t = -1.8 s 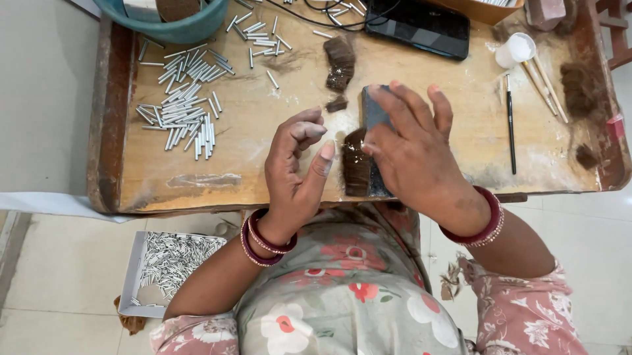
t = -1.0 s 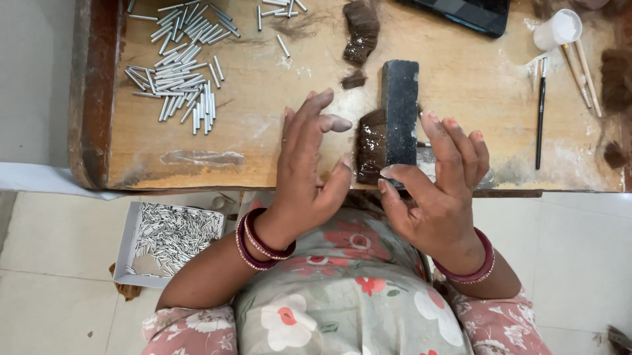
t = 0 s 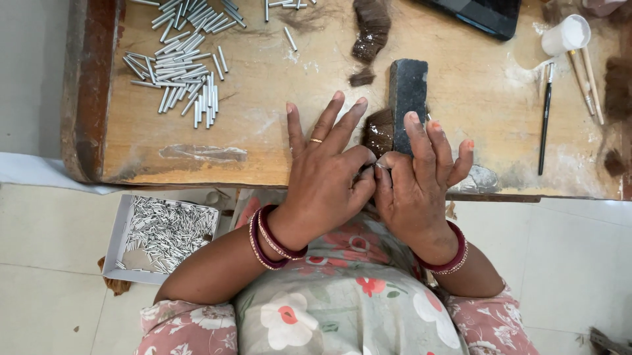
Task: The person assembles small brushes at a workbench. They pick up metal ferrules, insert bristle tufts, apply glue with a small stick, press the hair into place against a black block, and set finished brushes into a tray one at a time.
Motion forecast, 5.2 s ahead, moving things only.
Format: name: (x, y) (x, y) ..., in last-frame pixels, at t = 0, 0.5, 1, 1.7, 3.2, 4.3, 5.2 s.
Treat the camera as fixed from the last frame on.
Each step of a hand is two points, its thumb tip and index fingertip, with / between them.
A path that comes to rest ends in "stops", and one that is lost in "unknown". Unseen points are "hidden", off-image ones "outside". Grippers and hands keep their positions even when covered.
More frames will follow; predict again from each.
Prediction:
silver metal ferrule: hidden hidden hidden hidden (437, 200) (423, 203) hidden
left hand: (370, 175)/(366, 166) (410, 191)/(397, 193) (383, 191)/(380, 193) (274, 64)/(281, 48) (419, 191)/(426, 187) (411, 202)/(416, 197) (356, 159)/(363, 108)
right hand: (383, 165)/(390, 163) (416, 196)/(422, 191) (415, 202)/(432, 180) (458, 194)/(458, 183) (445, 205)/(464, 206) (423, 199)/(437, 198) (379, 187)/(384, 175)

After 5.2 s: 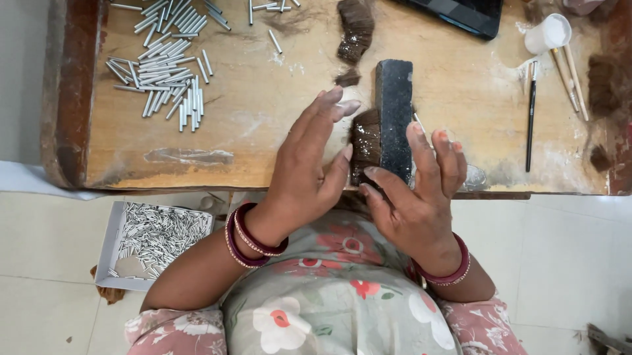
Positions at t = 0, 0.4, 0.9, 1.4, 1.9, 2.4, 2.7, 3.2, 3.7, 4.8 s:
small clump of brown bristles: hidden hidden (419, 149) (458, 97) (467, 92) stops
left hand: (345, 156)/(349, 105) (346, 169)/(354, 141) (351, 173)/(358, 147) (357, 174)/(371, 115) (360, 156)/(372, 91) (360, 151)/(372, 96) (363, 164)/(368, 93) (385, 171)/(359, 104) (335, 176)/(326, 101) (396, 196)/(383, 195)
right hand: (368, 184)/(372, 173) (370, 166)/(378, 163) (429, 150)/(431, 143) (463, 105)/(472, 99) (378, 183)/(377, 170) (382, 182)/(371, 164) (417, 166)/(415, 151) (393, 169)/(402, 149) (375, 172)/(380, 167) (406, 197)/(419, 190)

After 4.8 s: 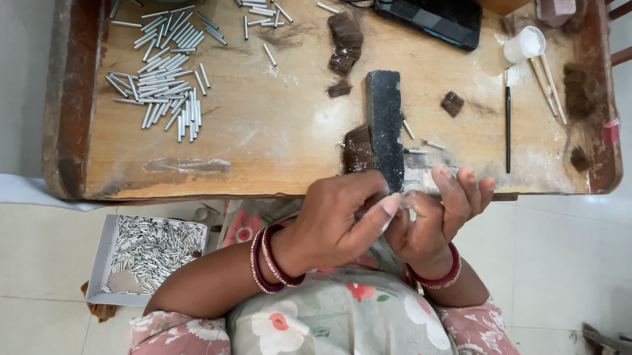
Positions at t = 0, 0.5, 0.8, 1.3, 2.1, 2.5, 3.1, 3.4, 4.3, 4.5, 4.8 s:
small clump of brown bristles: (451, 104) (451, 104) (451, 104) (451, 104) (451, 104) (451, 104) (451, 104) (451, 104) (396, 92) (336, 100) (339, 80)
silver metal ferrule: hidden hidden hidden hidden (422, 200) (422, 211) (419, 218) (413, 215) hidden hidden hidden
left hand: (390, 204)/(378, 204) (393, 198)/(380, 204) (280, 98)/(284, 85) (181, 38)/(178, 25) (407, 192)/(412, 192) (410, 207)/(415, 200) (406, 217)/(409, 211) (403, 213)/(410, 209) (297, 131)/(283, 110) (298, 136)/(284, 116) (295, 135)/(284, 114)
right hand: (400, 206)/(412, 199) (384, 203)/(401, 200) (438, 206)/(439, 195) (501, 214)/(501, 201) (446, 217)/(446, 205) (430, 216)/(449, 219) (425, 212)/(438, 214) (418, 211)/(432, 211) (405, 90)/(410, 81) (348, 106)/(349, 106) (373, 105)/(379, 75)

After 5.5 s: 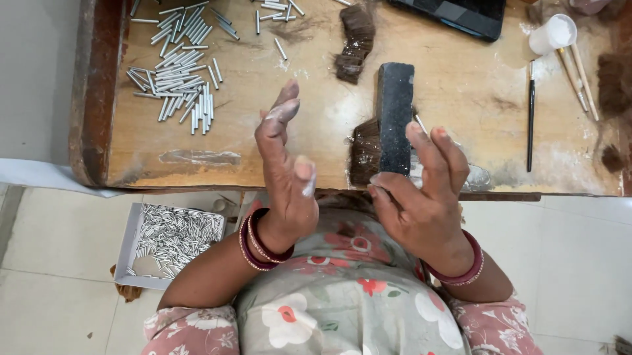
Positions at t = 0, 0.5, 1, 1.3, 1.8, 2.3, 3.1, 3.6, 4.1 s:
silver metal ferrule: hidden hidden hidden hidden hidden hidden (441, 191) (438, 200) (437, 207)
left hand: (307, 161)/(292, 109) (360, 182)/(358, 162) (379, 184)/(374, 157) (412, 194)/(398, 198) (409, 203)/(395, 201) (221, 24)/(227, 22) (422, 180)/(427, 179) (420, 198)/(426, 193) (418, 203)/(420, 199)
right hand: (377, 185)/(378, 180) (378, 168)/(383, 168) (423, 192)/(436, 180) (417, 194)/(427, 192) (419, 190)/(431, 198) (467, 195)/(470, 183) (462, 204)/(461, 194) (427, 218)/(451, 200) (438, 202)/(453, 201)

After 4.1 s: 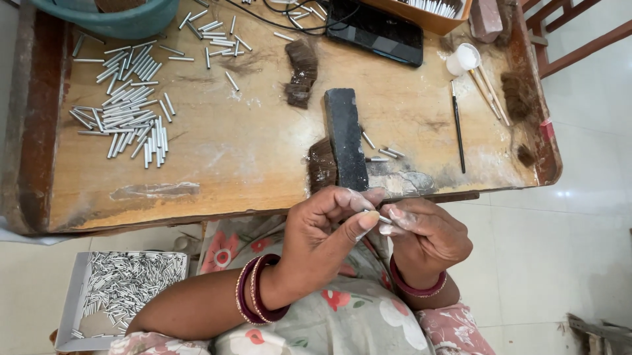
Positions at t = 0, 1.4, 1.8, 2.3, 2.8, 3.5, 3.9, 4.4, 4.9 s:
silver metal ferrule: (383, 219) hidden hidden (373, 155) stops
silver metal ferrule: hidden hidden hidden hidden hidden hidden hidden (377, 198) (381, 211)
left hand: (366, 217)/(368, 213) (277, 186)/(238, 146) (318, 204)/(314, 179) (324, 203)/(319, 183) (362, 216)/(353, 219) (188, 63)/(193, 60) (174, 60)/(179, 52) (369, 199)/(371, 193) (363, 205)/(368, 205)
right hand: (385, 214)/(398, 212) (339, 198)/(340, 194) (332, 188)/(337, 186) (370, 200)/(382, 189) (363, 224)/(372, 201) (400, 204)/(404, 193) (400, 204)/(404, 196) (395, 216)/(392, 206) (398, 223)/(409, 215)

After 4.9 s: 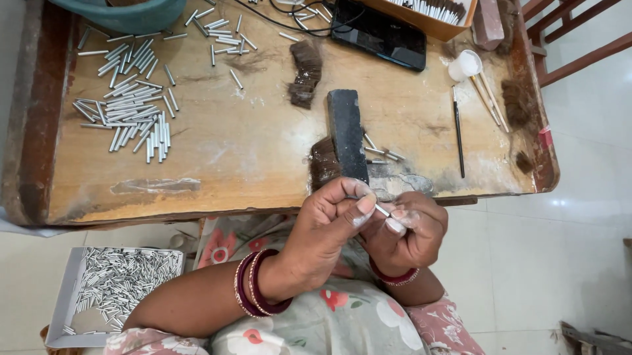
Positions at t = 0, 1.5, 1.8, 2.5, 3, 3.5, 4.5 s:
silver metal ferrule: (382, 210) (374, 224) (369, 224) (386, 134) stops
left hand: (365, 203)/(370, 203) (364, 223)/(361, 224) (359, 222)/(366, 224) (339, 200)/(339, 135) (284, 190)/(261, 153) (324, 201)/(320, 186) (360, 221)/(349, 223)
right hand: (399, 221)/(410, 214) (373, 218)/(387, 221) (369, 223)/(381, 222) (359, 198)/(366, 178) (334, 202)/(336, 197) (337, 191)/(342, 187) (379, 216)/(372, 216)

